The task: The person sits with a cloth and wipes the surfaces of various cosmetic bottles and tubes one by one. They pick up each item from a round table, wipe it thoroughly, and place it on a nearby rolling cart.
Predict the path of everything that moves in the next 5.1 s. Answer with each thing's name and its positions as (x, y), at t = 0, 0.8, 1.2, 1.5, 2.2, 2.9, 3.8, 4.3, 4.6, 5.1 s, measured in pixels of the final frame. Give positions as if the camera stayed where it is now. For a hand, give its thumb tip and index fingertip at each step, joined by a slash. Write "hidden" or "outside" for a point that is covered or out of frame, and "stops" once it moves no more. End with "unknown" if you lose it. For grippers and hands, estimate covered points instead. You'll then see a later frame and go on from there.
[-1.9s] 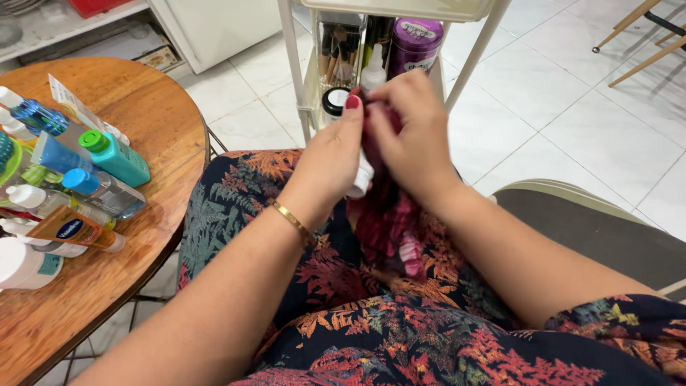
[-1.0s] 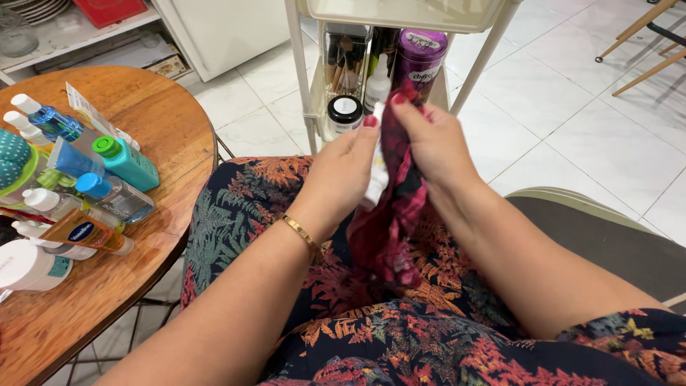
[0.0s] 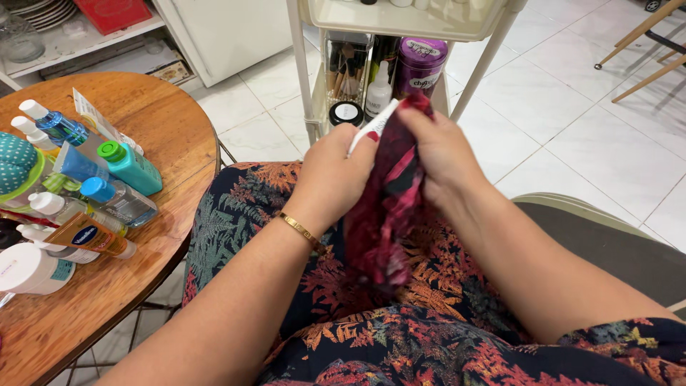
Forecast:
red patterned cloth: (388, 195) (400, 195) (368, 200) (385, 207) (398, 192) (393, 199) (381, 209) (377, 215) (385, 223) (401, 223)
white and yellow tube: (374, 128) (384, 145) (381, 106) (377, 139) (388, 125) (388, 120) (351, 127) (346, 134) (370, 151) (385, 165)
left hand: (371, 134)/(363, 149) (390, 166)/(379, 114) (367, 121)/(375, 141) (375, 130)/(385, 152) (379, 130)/(386, 159) (380, 131)/(384, 159) (357, 120)/(367, 133) (356, 132)/(368, 137) (374, 149)/(380, 167) (386, 160)/(382, 162)
right hand: (402, 109)/(394, 106) (415, 100)/(403, 109) (380, 143)/(395, 129) (393, 125)/(413, 108) (420, 91)/(404, 97) (400, 116)/(397, 106) (379, 126)/(386, 119) (365, 142)/(384, 133) (388, 123)/(395, 117) (404, 114)/(417, 112)

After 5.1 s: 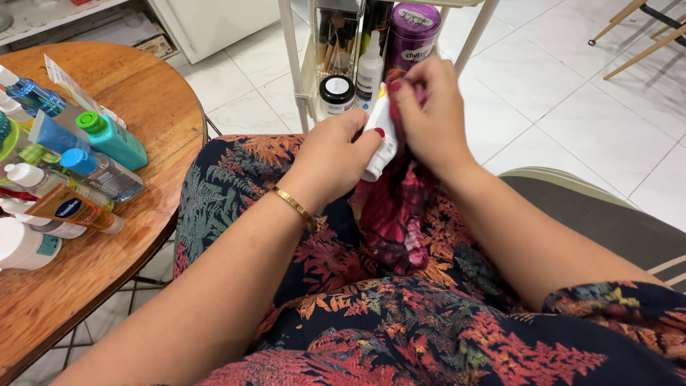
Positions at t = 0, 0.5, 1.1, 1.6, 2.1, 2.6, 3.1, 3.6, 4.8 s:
red patterned cloth: (394, 198) (404, 184) (415, 123) (440, 60) (434, 42) (284, 128) (296, 130) (316, 137) (357, 181)
white and yellow tube: (382, 133) (385, 80) outside outside outside outside stops
teal bottle with green cap: (114, 142) (114, 142) (114, 142) (114, 142) (114, 142) (154, 124) (198, 105) (244, 85) (340, 124)
left hand: (381, 133)/(376, 136) (358, 93)/(375, 120) (354, 85)/(348, 95) (324, 81)/(323, 88) (220, 88)/(202, 81) (112, 110)/(123, 117) (117, 103)/(132, 115) (229, 65)/(217, 31) (313, 50)/(360, 111)
right hand: (399, 86)/(413, 84) (395, 77)/(381, 87) outside/(424, 7) outside outside (266, 69)/(264, 4) (277, 70)/(276, 16) (263, 64)/(262, 64) (342, 42)/(348, 59)

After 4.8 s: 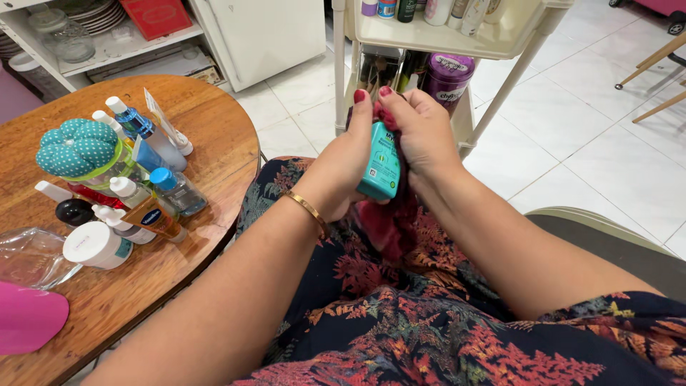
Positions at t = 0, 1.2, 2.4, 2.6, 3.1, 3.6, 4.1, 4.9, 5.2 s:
red patterned cloth: (391, 209) (363, 181) (385, 199) (372, 200) (381, 194) (380, 190) (381, 194) (375, 179) (392, 186)
teal bottle with green cap: (381, 159) (352, 122) (367, 138) (345, 129) (362, 115) (367, 125) (368, 127) (362, 108) (364, 121)
left hand: (361, 97)/(396, 146) (330, 95)/(359, 101) (361, 92)/(378, 123) (344, 84)/(360, 110) (363, 100)/(362, 99) (351, 94)/(370, 101) (347, 96)/(373, 104) (327, 83)/(363, 93) (357, 82)/(388, 92)
right hand: (385, 89)/(388, 103) (375, 146)/(373, 140) (388, 119)/(376, 98) (378, 148)/(367, 124) (390, 139)/(379, 113) (394, 117)/(386, 93) (391, 118)/(389, 104) (379, 142)/(383, 131) (398, 97)/(398, 94)

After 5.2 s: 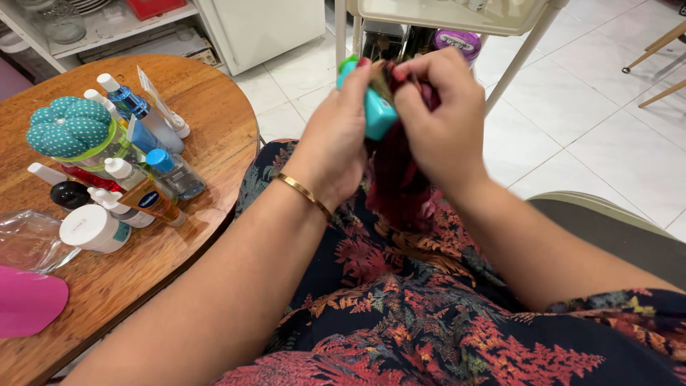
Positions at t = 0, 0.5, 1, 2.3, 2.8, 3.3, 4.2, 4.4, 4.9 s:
red patterned cloth: (397, 172) (391, 187) (413, 174) (388, 200) (402, 165) (394, 149) (339, 181) (346, 204) (346, 213)
teal bottle with green cap: (369, 103) (383, 108) (404, 111) (393, 73) (429, 36) (454, 19) outside stops
left hand: (362, 61)/(394, 73) (360, 78)/(389, 94) (405, 94)/(410, 84) (392, 72)/(383, 40) (413, 121)/(415, 115) (392, 109)/(397, 105) (300, 128)/(299, 144) (285, 153)/(288, 155) (281, 165)/(280, 165)
right hand: (405, 77)/(406, 74) (404, 85)/(403, 86) (430, 58)/(436, 63) (391, 103)/(379, 89) (433, 22)/(430, 13) outside (281, 27)/outside (201, 140)/(172, 121) (180, 167)/(166, 145)

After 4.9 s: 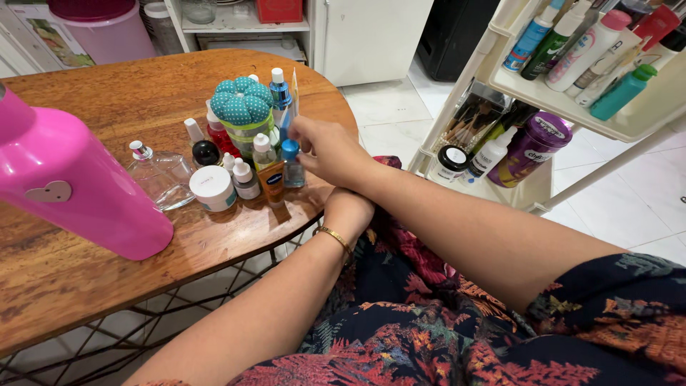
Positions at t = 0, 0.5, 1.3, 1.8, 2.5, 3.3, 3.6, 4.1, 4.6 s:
red patterned cloth: (413, 244) (408, 222) (453, 194) (459, 184) (453, 196) (462, 193) (468, 186) (479, 183) (487, 201)
clear bottle with blue cap: (292, 165) (323, 131) (416, 164) (481, 187) (488, 183) (520, 144) (516, 143) (525, 158) (543, 139)
left hand: (372, 183)/(365, 182) (368, 166)/(364, 177) (461, 137)/(457, 132) (479, 130)/(481, 133) (457, 113)/(468, 139) (470, 140)/(479, 172) (480, 125)/(491, 146) (486, 136)/(497, 142) (514, 152)/(517, 171)
right hand: (298, 157)/(295, 137) (330, 119)/(336, 104) (464, 131)/(459, 134) (489, 148)/(485, 151) (492, 148)/(498, 160) (533, 145)/(518, 139) (513, 135)/(509, 137) (518, 134)/(503, 147) (537, 129)/(503, 139)

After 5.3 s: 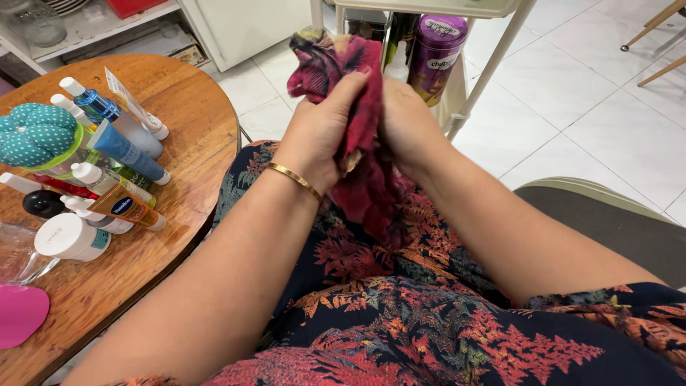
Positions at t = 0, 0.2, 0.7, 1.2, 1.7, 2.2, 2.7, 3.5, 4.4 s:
red patterned cloth: (359, 131) (344, 130) (326, 105) (300, 110) (337, 120) (330, 138) (337, 145) (365, 160) (384, 202)
clear bottle with blue cap: (372, 74) (366, 79) (351, 94) (371, 64) (357, 84) (347, 103) (340, 92) (349, 74) (400, 122)
left hand: (359, 69)/(369, 81) (319, 57)/(338, 73) (301, 30)/(319, 39) (285, 56)/(278, 47) (323, 33)/(333, 41) (312, 38)/(326, 48) (306, 52)/(327, 61) (345, 85)/(360, 89) (386, 101)/(419, 124)
right hand: (372, 68)/(348, 80) (355, 92)/(366, 76) (360, 96)/(346, 82) (393, 72)/(380, 56) (368, 100)/(361, 78) (368, 100)/(348, 90) (351, 98)/(346, 85) (360, 92)/(359, 77) (405, 62)/(399, 86)

